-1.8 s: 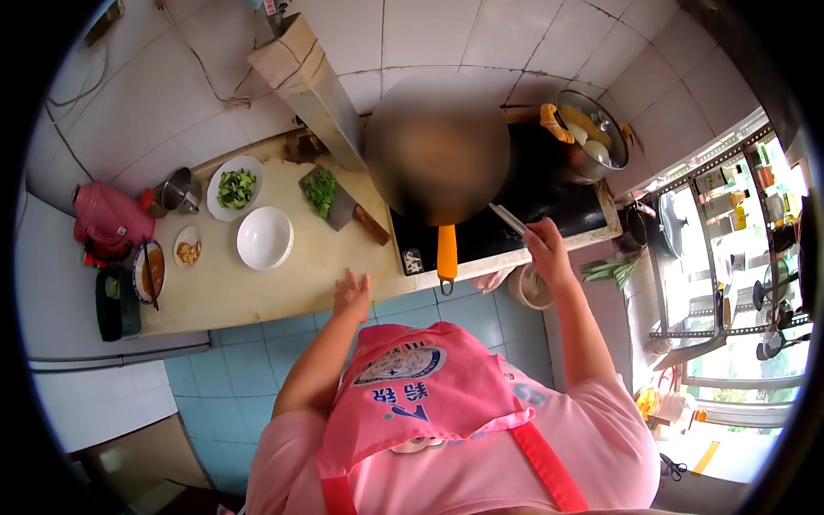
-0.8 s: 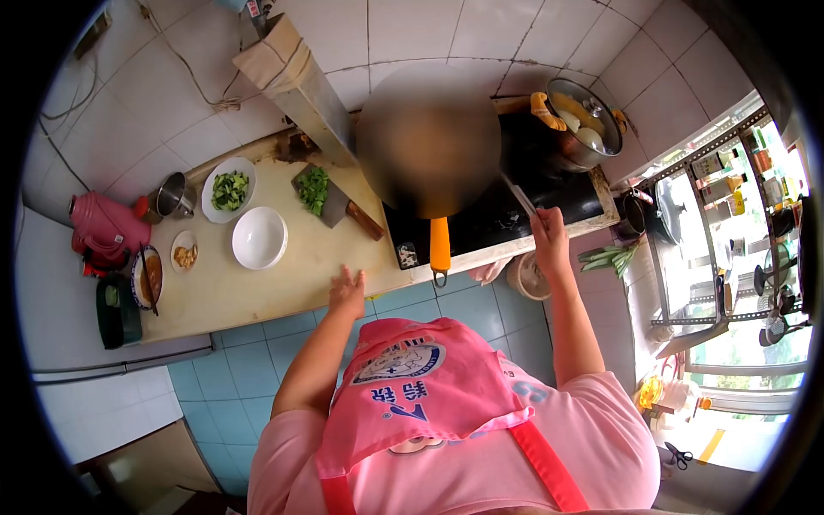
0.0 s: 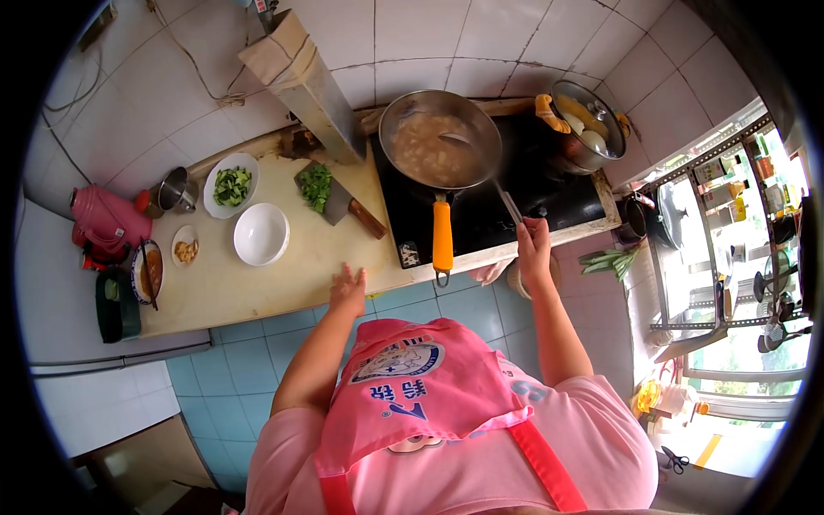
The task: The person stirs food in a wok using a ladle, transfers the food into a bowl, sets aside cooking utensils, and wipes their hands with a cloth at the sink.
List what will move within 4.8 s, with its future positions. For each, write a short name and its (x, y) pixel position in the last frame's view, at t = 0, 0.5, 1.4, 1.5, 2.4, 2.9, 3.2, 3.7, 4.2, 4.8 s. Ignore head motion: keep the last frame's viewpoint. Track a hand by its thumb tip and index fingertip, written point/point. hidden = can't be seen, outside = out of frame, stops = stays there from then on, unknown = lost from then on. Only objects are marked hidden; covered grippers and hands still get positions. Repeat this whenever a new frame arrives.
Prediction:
steel wok with orange handle: (440, 144) (440, 144) (440, 144) (440, 144) (440, 144) (449, 143) (456, 141) (455, 135) (441, 137) (456, 140)
long metal ladle: (493, 178) (482, 182) (484, 181) (484, 182) (489, 179) (503, 167) (506, 155) (498, 132) (497, 135) (499, 127)
right hand: (520, 225)/(522, 223) (513, 228)/(515, 226) (514, 231)/(516, 228) (514, 232)/(516, 229) (517, 226)/(520, 223) (533, 217)/(535, 213) (536, 199)/(538, 195) (525, 162)/(529, 157) (522, 172)/(528, 168) (526, 160)/(529, 153)

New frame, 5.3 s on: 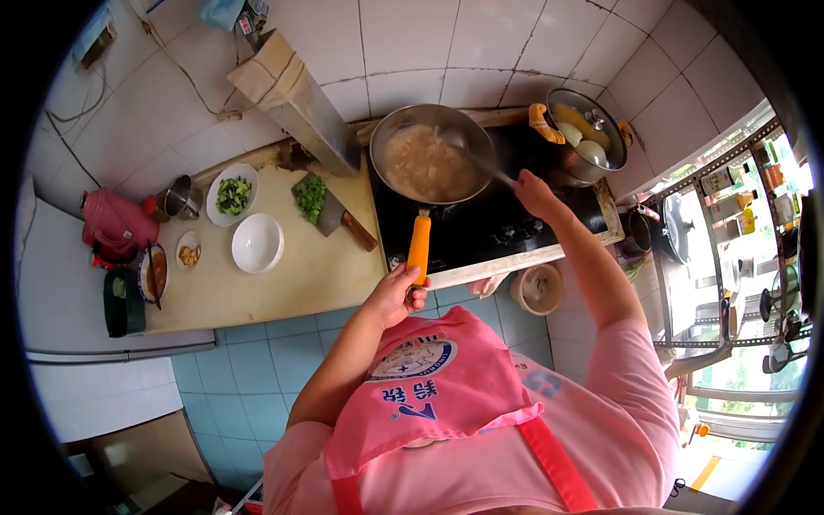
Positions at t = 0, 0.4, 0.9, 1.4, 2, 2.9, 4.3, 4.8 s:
long metal ladle: (479, 160) (453, 173) (469, 209) (473, 151) (448, 169) (481, 167) (486, 178) (450, 176)
right hand: (512, 183)/(520, 184) (491, 203)/(502, 204) (515, 245)/(527, 241) (504, 189)/(514, 187) (491, 197)/(497, 189) (525, 193)/(530, 199) (528, 207)/(534, 202) (501, 199)/(496, 190)

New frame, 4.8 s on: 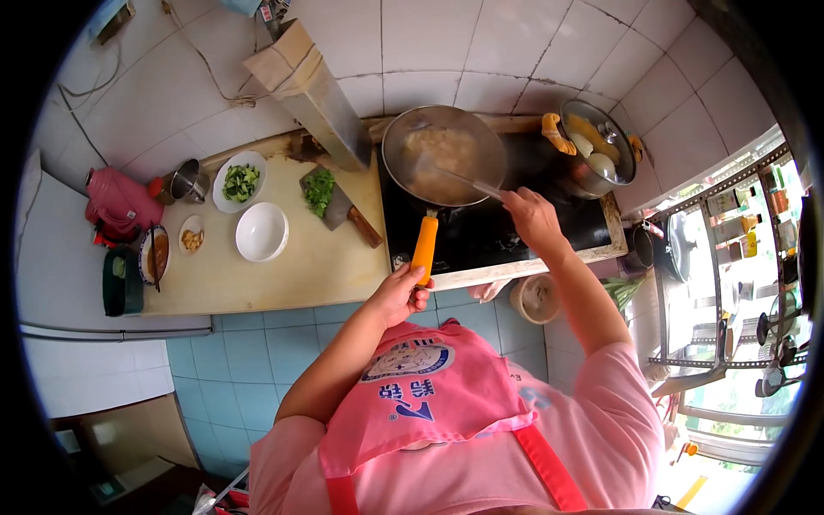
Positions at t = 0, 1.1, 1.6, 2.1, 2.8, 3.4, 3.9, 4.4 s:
long metal ladle: (461, 179) (475, 182) (470, 172) (482, 178) (468, 186) (465, 197) stops
right hand: (511, 206)/(506, 196) (506, 222)/(512, 218) (501, 223)/(508, 218) (513, 224)/(518, 220) (505, 228)/(506, 230) (507, 238)/(507, 238) stops

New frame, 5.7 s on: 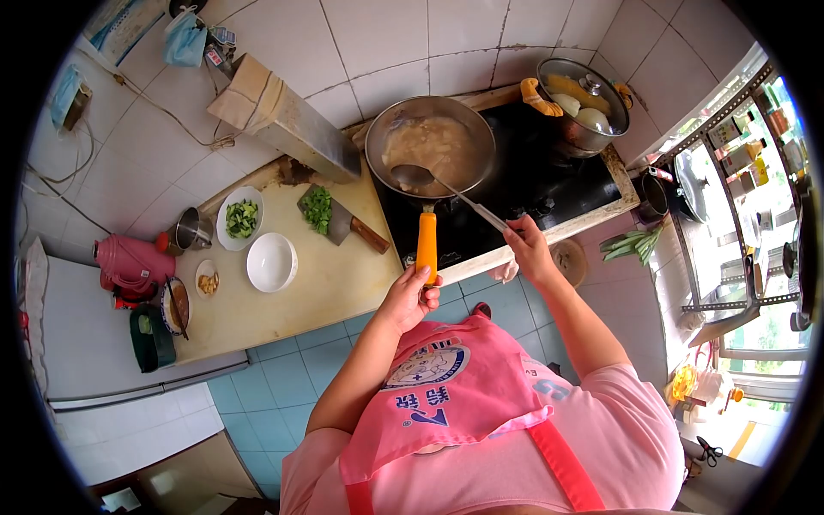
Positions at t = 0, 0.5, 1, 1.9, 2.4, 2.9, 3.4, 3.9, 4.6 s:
long metal ladle: (458, 194) (455, 196) (455, 195) (467, 177) (458, 167) (454, 166) (455, 193) stops
right hand: (506, 229)/(507, 228) (501, 231)/(505, 228) (503, 229)/(506, 228) (510, 216)/(511, 215) (493, 210)/(499, 205) (486, 207)/(492, 203) (498, 219)/(499, 224) (503, 221)/(503, 226) (495, 224)/(498, 225)

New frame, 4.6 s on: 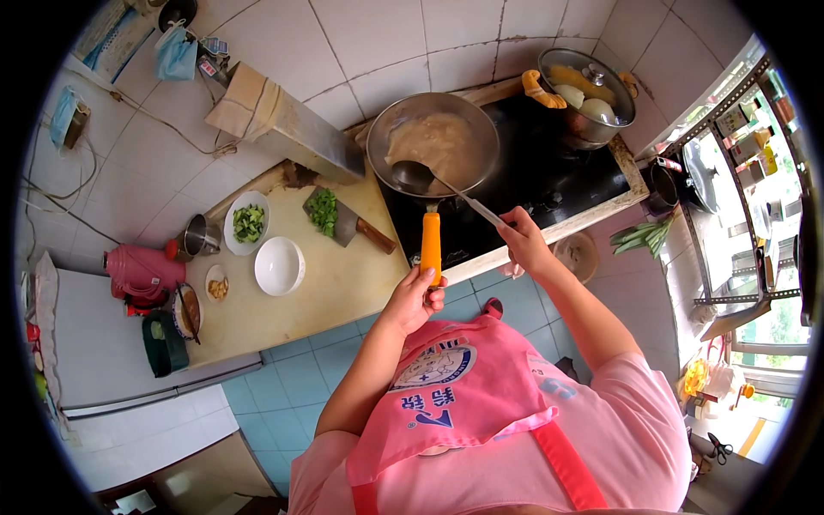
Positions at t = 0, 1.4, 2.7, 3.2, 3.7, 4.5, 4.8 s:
steel wok with orange handle: (433, 148) (416, 153) (388, 172) (389, 172) (406, 161) stops
long metal ladle: (457, 192) (466, 174) (450, 189) (449, 190) (455, 191) stops
left hand: (430, 268)/(435, 269) (422, 273)/(430, 263) (426, 302)/(423, 273) (431, 304)/(425, 274) (433, 304)/(430, 270) stops
right hand: (499, 223)/(502, 224) (510, 218)/(513, 204) (485, 245)/(486, 220) (482, 250)/(485, 225) (481, 249)/(487, 222) (484, 244)/(493, 217) (483, 237)/(495, 217)

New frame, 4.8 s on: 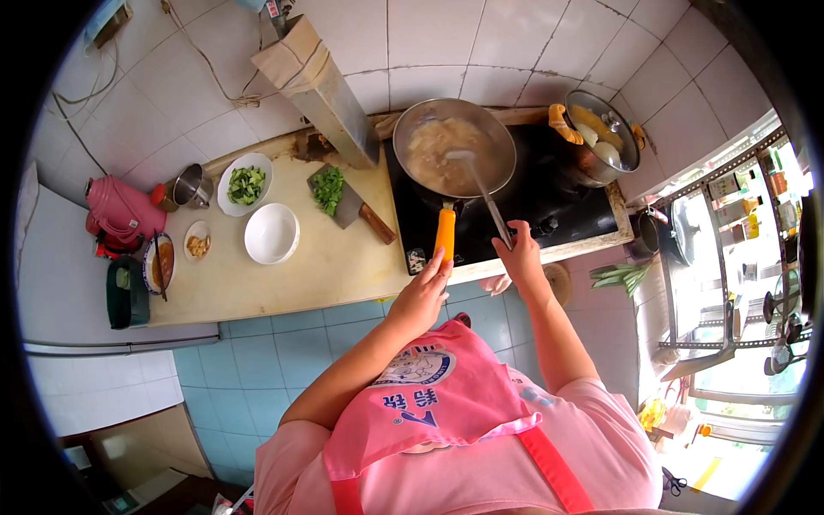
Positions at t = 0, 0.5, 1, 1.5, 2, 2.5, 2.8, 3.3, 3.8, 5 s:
long metal ladle: (484, 192) (499, 181) (495, 135) (488, 162) (486, 180) (483, 195) (494, 158) (478, 148) (518, 183) (514, 168)
left hand: (446, 297)/(451, 262) (441, 277)/(419, 246) (448, 271)/(457, 265) stops
right hand: (497, 241)/(511, 224) (528, 220)/(535, 215) (525, 168)/(530, 157) (526, 186)/(529, 189) (532, 216)/(535, 214) (534, 234)/(538, 230) (529, 200)/(535, 196) (504, 179)/(510, 174) (575, 216)/(575, 204) (555, 205)/(558, 200)

